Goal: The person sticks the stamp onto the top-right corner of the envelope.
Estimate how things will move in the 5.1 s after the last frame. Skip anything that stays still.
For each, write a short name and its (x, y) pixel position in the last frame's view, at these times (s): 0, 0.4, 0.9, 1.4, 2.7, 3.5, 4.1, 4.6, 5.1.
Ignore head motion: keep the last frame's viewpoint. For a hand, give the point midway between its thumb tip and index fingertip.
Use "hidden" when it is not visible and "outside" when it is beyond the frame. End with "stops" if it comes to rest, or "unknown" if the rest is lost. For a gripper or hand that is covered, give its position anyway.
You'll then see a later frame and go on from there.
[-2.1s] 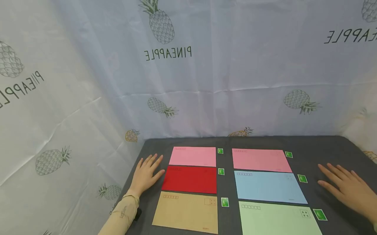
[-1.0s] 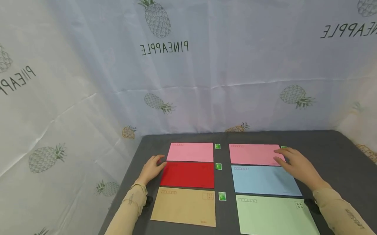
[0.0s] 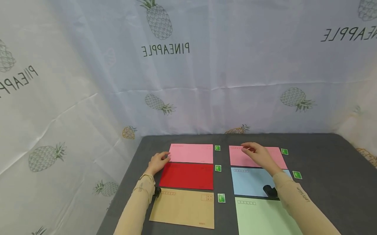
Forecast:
right hand: (243, 149) (233, 149) (223, 146) (224, 143) (220, 146) stops

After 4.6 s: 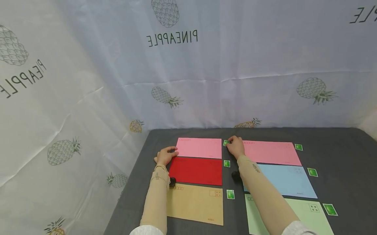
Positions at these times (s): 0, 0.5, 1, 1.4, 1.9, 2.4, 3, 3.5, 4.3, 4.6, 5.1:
green postage stamp: (226, 143) (226, 143) (224, 141) (217, 143) (213, 143) stops
right hand: (229, 144) (229, 143) (228, 140) (221, 141) (218, 141) (219, 138) (217, 139) (214, 143) (214, 143) (216, 142) (222, 140)

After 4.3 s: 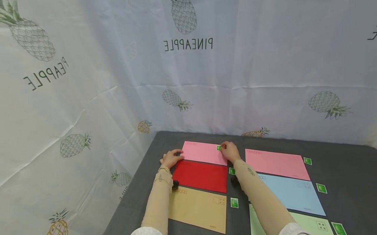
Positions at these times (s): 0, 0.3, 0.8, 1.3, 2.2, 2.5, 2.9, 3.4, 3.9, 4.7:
left hand: (183, 156) (183, 156) (183, 153) (199, 152) (231, 158) (241, 160) (249, 162) (250, 162) (253, 164) (253, 165)
right hand: (222, 148) (224, 147) (229, 146) (243, 148) (276, 153) (286, 155) (302, 157) (316, 158) (316, 161) (317, 163)

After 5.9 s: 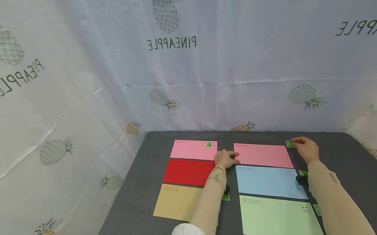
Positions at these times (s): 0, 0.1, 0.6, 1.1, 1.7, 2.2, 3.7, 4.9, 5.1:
green postage stamp: (290, 144) (285, 144) (277, 147) stops
right hand: (295, 142) (292, 142) (284, 144) (284, 146) (284, 146) (283, 146) (278, 150) (280, 141) (275, 140)

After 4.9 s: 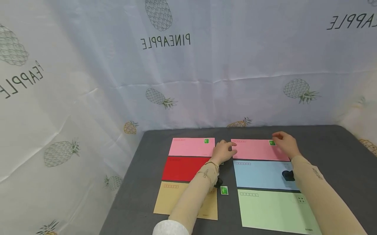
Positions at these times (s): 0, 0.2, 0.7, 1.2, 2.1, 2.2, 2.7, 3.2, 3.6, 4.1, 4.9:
left hand: (238, 149) (237, 149) (227, 150) (215, 155) (188, 165) (186, 165) (176, 168) (172, 172) stops
right hand: (276, 136) (271, 135) (258, 137) (242, 141) (225, 158) (225, 159) (222, 162) stops

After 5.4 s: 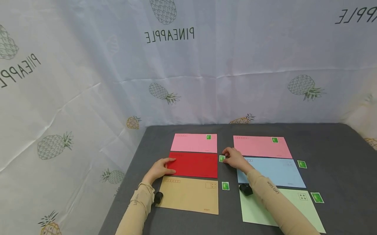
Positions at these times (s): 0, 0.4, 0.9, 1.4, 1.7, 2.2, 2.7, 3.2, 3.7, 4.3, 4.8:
green postage stamp: (222, 159) (222, 159) (223, 159) (222, 160) (220, 159) (211, 156) (208, 157) stops
right hand: (224, 159) (224, 159) (225, 159) (224, 158) (222, 157) (214, 153) (210, 153) (210, 153) (210, 154) (209, 157) (209, 158)

